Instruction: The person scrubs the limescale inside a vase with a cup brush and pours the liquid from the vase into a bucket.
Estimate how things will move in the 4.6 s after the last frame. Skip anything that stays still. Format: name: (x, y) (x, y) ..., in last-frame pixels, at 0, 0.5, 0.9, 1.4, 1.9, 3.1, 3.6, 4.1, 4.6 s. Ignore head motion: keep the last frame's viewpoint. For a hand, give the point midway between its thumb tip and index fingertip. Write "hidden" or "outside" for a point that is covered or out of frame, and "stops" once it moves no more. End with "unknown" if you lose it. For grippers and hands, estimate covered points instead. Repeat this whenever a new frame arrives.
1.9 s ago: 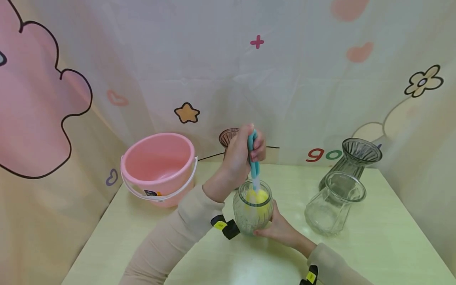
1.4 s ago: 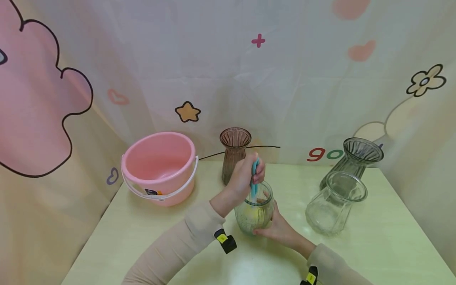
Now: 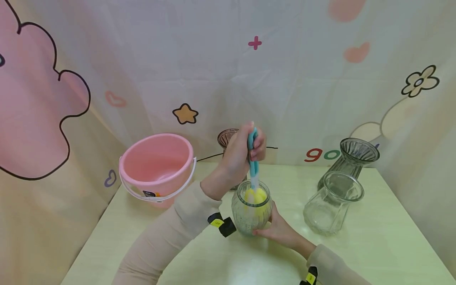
yellow sponge brush with blue handle: (254, 178) (254, 201) (250, 201) (252, 199) (253, 178) (251, 201) (253, 199) (253, 181) (253, 203)
left hand: (255, 137) (260, 167) (255, 168) (258, 167) (255, 137) (257, 168) (259, 164) (258, 142) (260, 168)

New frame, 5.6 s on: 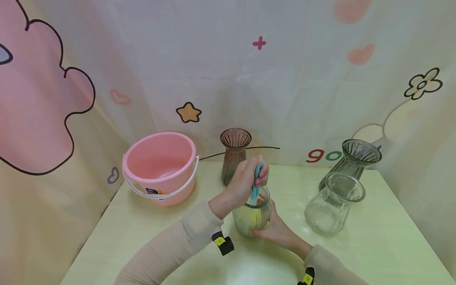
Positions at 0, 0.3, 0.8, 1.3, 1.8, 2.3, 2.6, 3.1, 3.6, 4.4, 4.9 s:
yellow sponge brush with blue handle: (254, 199) (255, 185) (254, 193) (251, 202) (251, 193) (251, 162) (238, 146) (211, 174) (198, 221) (213, 177) (207, 191)
left hand: (260, 165) (259, 148) (257, 158) (254, 169) (256, 156) (250, 114) (229, 88) (223, 118) (223, 159) (217, 177) (216, 174)

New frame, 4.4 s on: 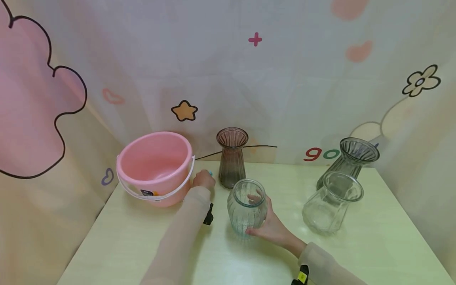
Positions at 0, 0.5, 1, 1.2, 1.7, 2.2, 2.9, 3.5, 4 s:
yellow sponge brush with blue handle: (209, 177) (202, 192) (191, 212) stops
rounded ribbed pale blue glass vase: (247, 209) (248, 209) (243, 206) (238, 199) (216, 158) (195, 140) (188, 123) (185, 123) (173, 119)
left hand: (213, 177) (213, 174) (215, 174) (197, 169) (141, 152) (129, 161) (129, 161) (129, 162) (134, 152)
right hand: (251, 206) (252, 206) (248, 203) (244, 195) (224, 161) (207, 144) (185, 127) (184, 130) (188, 126)

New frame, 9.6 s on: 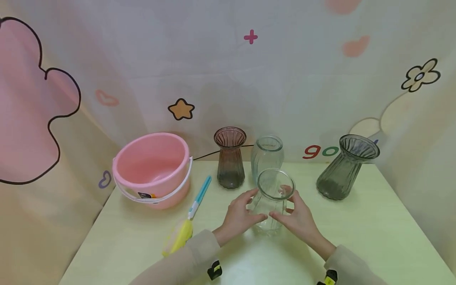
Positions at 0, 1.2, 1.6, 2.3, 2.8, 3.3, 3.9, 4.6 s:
yellow sponge brush with blue handle: (192, 213) (192, 213) (192, 213) (196, 218) (192, 212) (183, 218) (203, 177) (239, 161)
clear glass vase with flared neck: (271, 202) (249, 207) stops
left hand: (262, 198) (242, 206) (220, 190) (209, 181) (217, 177) (215, 177) (211, 132) (230, 115)
right hand: (274, 196) (255, 202) (254, 205) stops

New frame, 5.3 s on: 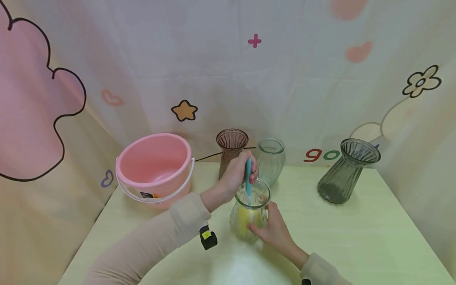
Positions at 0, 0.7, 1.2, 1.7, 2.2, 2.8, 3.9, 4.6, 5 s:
yellow sponge brush with blue handle: (249, 196) (247, 190) (255, 168) (251, 197) (249, 199) (251, 196) (251, 197) (251, 197) (252, 174)
left hand: (251, 159) (244, 152) (258, 129) (254, 158) (251, 162) (253, 158) (251, 158) (251, 157) (255, 135)

